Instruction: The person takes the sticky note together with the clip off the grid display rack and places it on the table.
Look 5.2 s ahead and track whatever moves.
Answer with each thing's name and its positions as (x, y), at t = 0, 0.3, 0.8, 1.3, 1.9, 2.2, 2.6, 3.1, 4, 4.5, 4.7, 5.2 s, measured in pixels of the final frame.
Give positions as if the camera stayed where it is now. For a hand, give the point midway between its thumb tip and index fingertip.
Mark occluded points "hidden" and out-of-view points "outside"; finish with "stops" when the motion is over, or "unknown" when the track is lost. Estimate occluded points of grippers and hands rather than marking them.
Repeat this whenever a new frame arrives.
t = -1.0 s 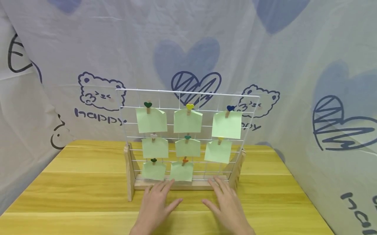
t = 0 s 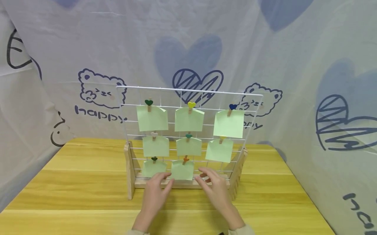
right hand: (195, 171) (192, 166) (188, 161) (185, 158) (185, 157) (185, 157) (184, 157) (184, 158) (183, 157) (183, 158) stops

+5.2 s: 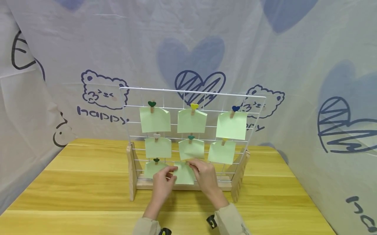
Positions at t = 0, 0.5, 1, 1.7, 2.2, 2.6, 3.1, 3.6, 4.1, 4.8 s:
light green sticky note: (184, 174) (183, 175) (185, 177) (191, 182) (199, 185) (204, 188) (213, 193) (221, 201) (230, 208) (238, 216)
orange heart wooden clip: (188, 164) (189, 168) (194, 171) (203, 177) (217, 183) (226, 187) (236, 191) (245, 193) (253, 196) (256, 203)
left hand: (176, 170) (176, 170) (178, 172) (184, 177) (191, 180) (196, 183) (204, 188) (212, 196) (220, 202) (227, 208)
right hand: (187, 161) (190, 165) (194, 166) (203, 171) (215, 176) (223, 179) (234, 183) (241, 184) (248, 187) (252, 195)

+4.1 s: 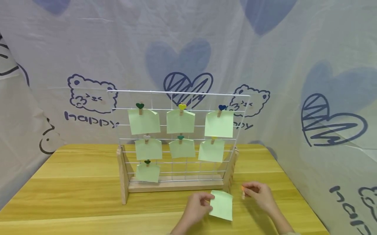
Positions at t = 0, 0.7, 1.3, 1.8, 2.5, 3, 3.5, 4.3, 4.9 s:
light green sticky note: (221, 205) (230, 212) (233, 211) stops
orange heart wooden clip: (243, 192) (247, 199) (247, 205) stops
left hand: (212, 199) (219, 205) (222, 206) (224, 206) (223, 206) (220, 201) (214, 194) (204, 184) (197, 180)
right hand: (239, 184) (242, 191) (242, 197) (243, 198) (244, 197) (242, 194) (237, 190) (217, 179) (204, 174)

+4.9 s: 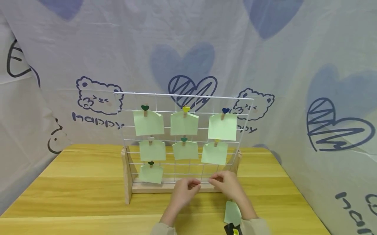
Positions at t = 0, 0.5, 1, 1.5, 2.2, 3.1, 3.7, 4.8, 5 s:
left hand: (199, 182) (189, 179) (176, 175) (168, 174) (157, 173) (147, 170) stops
right hand: (207, 176) (196, 173) (185, 171) (173, 170) (156, 167) (151, 161) stops

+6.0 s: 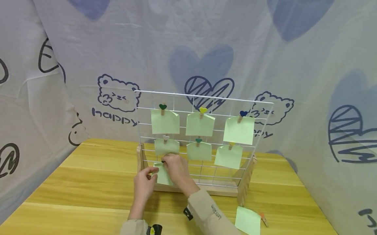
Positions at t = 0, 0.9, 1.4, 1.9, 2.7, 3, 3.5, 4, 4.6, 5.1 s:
light green sticky note: (164, 174) (163, 174) (162, 174) (164, 177) (168, 180) (170, 180) (176, 183) (184, 185) (192, 190) (200, 194)
dark green heart wooden clip: (164, 162) (164, 162) (165, 162) (167, 163) (177, 167) (182, 170) (190, 174) (199, 179) (210, 182) (217, 186)
left hand: (158, 169) (157, 170) (157, 170) (157, 173) (161, 176) (163, 177) (169, 179) (177, 181) (185, 185) (192, 187)
right hand: (163, 159) (163, 159) (164, 158) (166, 159) (175, 164) (179, 166) (187, 170) (196, 174) (207, 177) (215, 182)

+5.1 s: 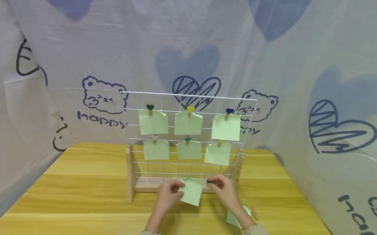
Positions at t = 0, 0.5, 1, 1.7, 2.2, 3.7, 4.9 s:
light green sticky note: (191, 192) (197, 193) (204, 197) (209, 203) (209, 205) stops
dark green heart wooden clip: (208, 183) (216, 189) (223, 194) (224, 203) (224, 206) stops
left hand: (183, 186) (188, 187) (195, 191) (201, 197) (200, 200) (200, 193) (203, 179)
right hand: (206, 180) (214, 183) (221, 187) (221, 196) (220, 199) (218, 194) (217, 167)

